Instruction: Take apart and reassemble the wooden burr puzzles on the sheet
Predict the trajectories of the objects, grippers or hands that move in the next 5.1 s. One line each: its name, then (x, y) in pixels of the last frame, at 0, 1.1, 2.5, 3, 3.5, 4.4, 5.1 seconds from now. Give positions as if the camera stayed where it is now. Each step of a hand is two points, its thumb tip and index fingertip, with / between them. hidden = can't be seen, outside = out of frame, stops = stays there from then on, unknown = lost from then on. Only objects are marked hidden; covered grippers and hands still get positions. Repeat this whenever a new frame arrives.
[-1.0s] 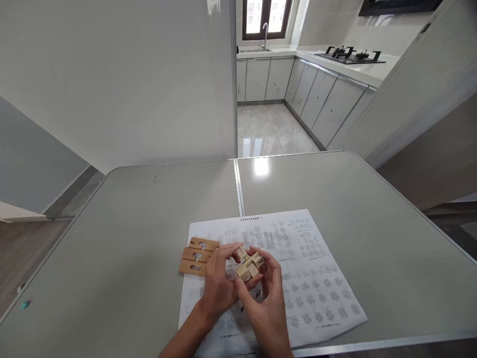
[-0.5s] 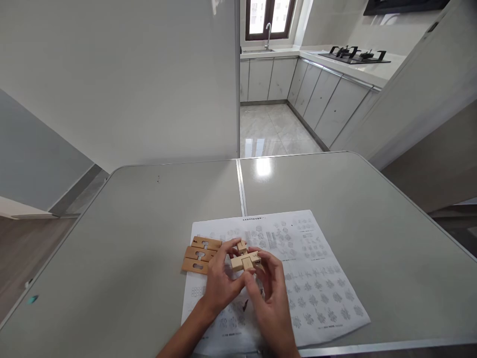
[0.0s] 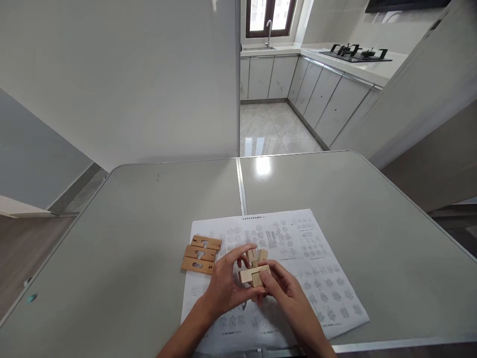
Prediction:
light wooden burr puzzle: (254, 270) (257, 258) (244, 251) (250, 250) (251, 252) (244, 247) (248, 248)
light notched wooden block: hidden hidden (262, 264) (275, 263) (279, 258) (270, 241) (270, 244)
left hand: (266, 293)/(251, 247) (251, 261)/(247, 265) (242, 246)/(243, 257) (246, 248)/(248, 255) (248, 250)/(249, 258) (239, 243)/(239, 254) (241, 244)/(244, 251)
right hand: (262, 268)/(253, 268) (256, 268)/(259, 265) (262, 278)/(267, 251) (267, 275)/(274, 251) (289, 259)/(271, 250) (269, 241)/(262, 233) (283, 235)/(258, 236)

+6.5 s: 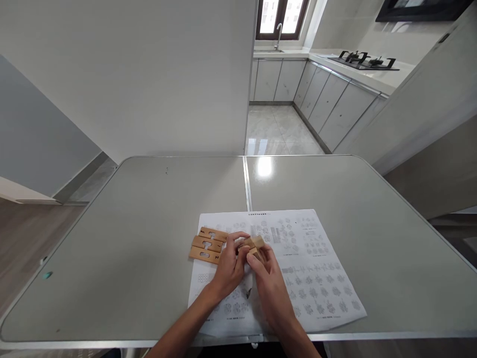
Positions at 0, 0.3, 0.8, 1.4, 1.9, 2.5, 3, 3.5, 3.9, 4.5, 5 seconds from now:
light wooden burr puzzle: (253, 247) (258, 247) (262, 248) (265, 258) (303, 225) (309, 221) stops
flat brown slotted wooden piece: (213, 235) (213, 235) (213, 235) (213, 235) (213, 235) (214, 235) (223, 234) (242, 238) (241, 235) (238, 208) (243, 212)
flat brown notched wooden piece: (207, 245) (207, 245) (207, 245) (207, 245) (207, 245) (208, 245) (220, 245) (242, 250) (239, 246) stops
flat brown slotted wooden piece: (204, 256) (204, 256) (204, 256) (204, 256) (204, 256) (205, 256) (221, 256) (243, 263) (241, 264) (254, 219) (261, 208)
left hand: (247, 244)/(249, 238) (252, 247)/(257, 236) (271, 270)/(262, 235) (274, 279)/(268, 241) (268, 268)/(268, 246) (210, 262)/(211, 226) (225, 262)/(222, 231) (238, 242)/(236, 237) (237, 237)/(235, 241) (230, 211)/(236, 213) (234, 215)/(238, 215)
right hand: (252, 253)/(252, 241) (263, 249)/(255, 244) (274, 248)/(268, 237) (276, 249)/(266, 253) (313, 222)/(310, 226) (319, 219)/(319, 223) (296, 260)/(292, 254) (255, 266)/(248, 254) (250, 269)/(245, 261) (259, 224)/(257, 227) (264, 214)/(258, 212)

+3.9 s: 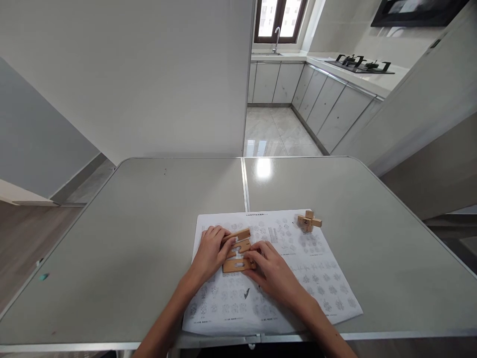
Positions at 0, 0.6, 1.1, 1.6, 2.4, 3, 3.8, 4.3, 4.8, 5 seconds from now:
flat brown slotted wooden piece: (238, 236) (235, 208) (240, 212) (244, 214) (242, 216) (240, 218) (243, 217) (226, 208) stops
flat brown notched wooden piece: (238, 249) (238, 249) (238, 249) (238, 249) (238, 249) (238, 249) (238, 249) (236, 247) (252, 232) (268, 230)
flat brown slotted wooden piece: (238, 265) (251, 219) (258, 208) (254, 206) (252, 209) (246, 211) (238, 218) (226, 207) stops
left hand: (234, 237)/(233, 242) (228, 211)/(234, 214) (232, 216)/(236, 216) (238, 219)/(241, 221) (236, 219)/(239, 222) (236, 220)/(240, 223) (239, 220)/(241, 225) (223, 209)/(227, 214) stops
right hand: (248, 269)/(243, 261) (257, 224)/(255, 227) (261, 214)/(256, 212) (258, 219)/(253, 205) (257, 223)/(252, 204) (254, 228)/(248, 208) (249, 232)/(239, 214) (238, 251)/(240, 243) (258, 223)/(258, 227) (268, 213)/(263, 221)

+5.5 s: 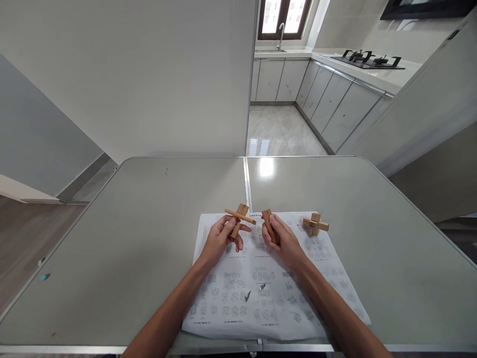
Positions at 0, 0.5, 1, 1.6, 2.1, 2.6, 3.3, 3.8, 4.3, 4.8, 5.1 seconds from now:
flat brown slotted wooden piece: (240, 218) (245, 222) (249, 226) (248, 222) (251, 220) (250, 222) (271, 205) (297, 204) (302, 205) stops
flat brown notched wooden piece: (270, 225) (265, 227) (255, 231) (247, 221) (247, 218) (246, 220) (271, 204) (297, 203) (302, 205) stops
left hand: (237, 218)/(240, 224) (243, 223)/(245, 229) (247, 227)/(251, 233) (247, 226)/(250, 237) (248, 230)/(246, 233) (243, 226)/(242, 228) (238, 219)/(237, 224) (238, 221)/(239, 221) (237, 220)/(238, 220) (233, 218)/(234, 220) (226, 215)/(226, 216)
right hand: (270, 215)/(265, 224) (266, 223)/(257, 227) (260, 229)/(252, 228) (260, 224)/(258, 223) (260, 223)/(261, 225) (257, 226)/(261, 230) (272, 213)/(270, 221) (293, 205)/(293, 211) (304, 215)/(302, 219) (318, 266)/(314, 266) (310, 273)/(304, 273)

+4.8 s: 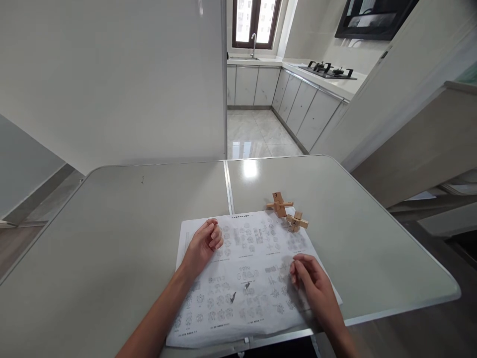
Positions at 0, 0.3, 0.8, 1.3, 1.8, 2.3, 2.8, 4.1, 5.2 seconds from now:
light wooden burr puzzle: (297, 222) (297, 222) (297, 222) (296, 221) (241, 230) (225, 227) (230, 229) (230, 235) (230, 238)
left hand: (215, 224)/(216, 226) (208, 222)/(208, 222) (207, 222)/(207, 222) (208, 221)/(208, 222) (227, 230)/(225, 225) (219, 225)/(224, 220) (222, 228)/(225, 219) (236, 242)/(225, 223) (225, 235)/(224, 221)
right hand: (296, 261)/(294, 261) (290, 268)/(285, 269) (296, 264)/(291, 278) (302, 223)/(304, 222) (250, 231)/(247, 228) (234, 232)/(233, 229) (233, 236)/(230, 244) (238, 236)/(234, 234) (234, 250)/(235, 224)

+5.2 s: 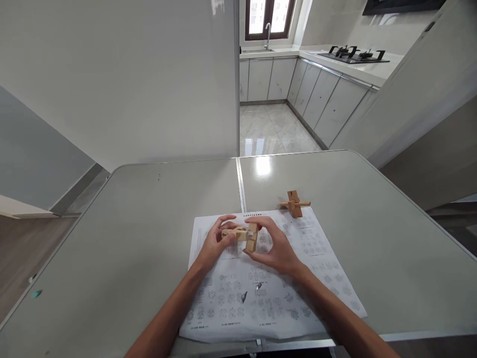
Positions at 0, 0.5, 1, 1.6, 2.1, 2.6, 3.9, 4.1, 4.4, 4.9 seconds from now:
light wooden burr puzzle: (241, 236) (235, 236) (235, 236) (230, 240) (229, 241) (202, 233) stops
light notched wooden block: (252, 238) (253, 230) (249, 231) (241, 240) (236, 240) hidden hidden hidden hidden hidden
flat brown slotted wooden piece: (294, 204) (294, 204) (294, 204) (294, 204) (294, 204) (294, 204) (258, 219) (255, 231) (250, 231) (247, 224)
flat brown notched wooden piece: (294, 204) (294, 204) (294, 204) (294, 204) (294, 204) (294, 204) (258, 219) (255, 231) (250, 231) (247, 224)
left hand: (236, 232)/(235, 218) (230, 222)/(219, 210) (223, 244)/(210, 224) (232, 250)/(229, 226) (239, 257)/(235, 227) (213, 239)/(206, 222) (240, 219)/(240, 213) (246, 246)/(259, 215) (250, 254)/(257, 216) (256, 241)/(248, 210)
right hand: (246, 247)/(246, 222) (249, 239)/(250, 214) (248, 241)/(244, 217) (242, 253)/(234, 227) (242, 250)/(234, 231) (246, 246)/(237, 230) (259, 228)/(260, 249) (260, 245)/(271, 261) (259, 233)/(272, 252) (260, 220)/(262, 239)

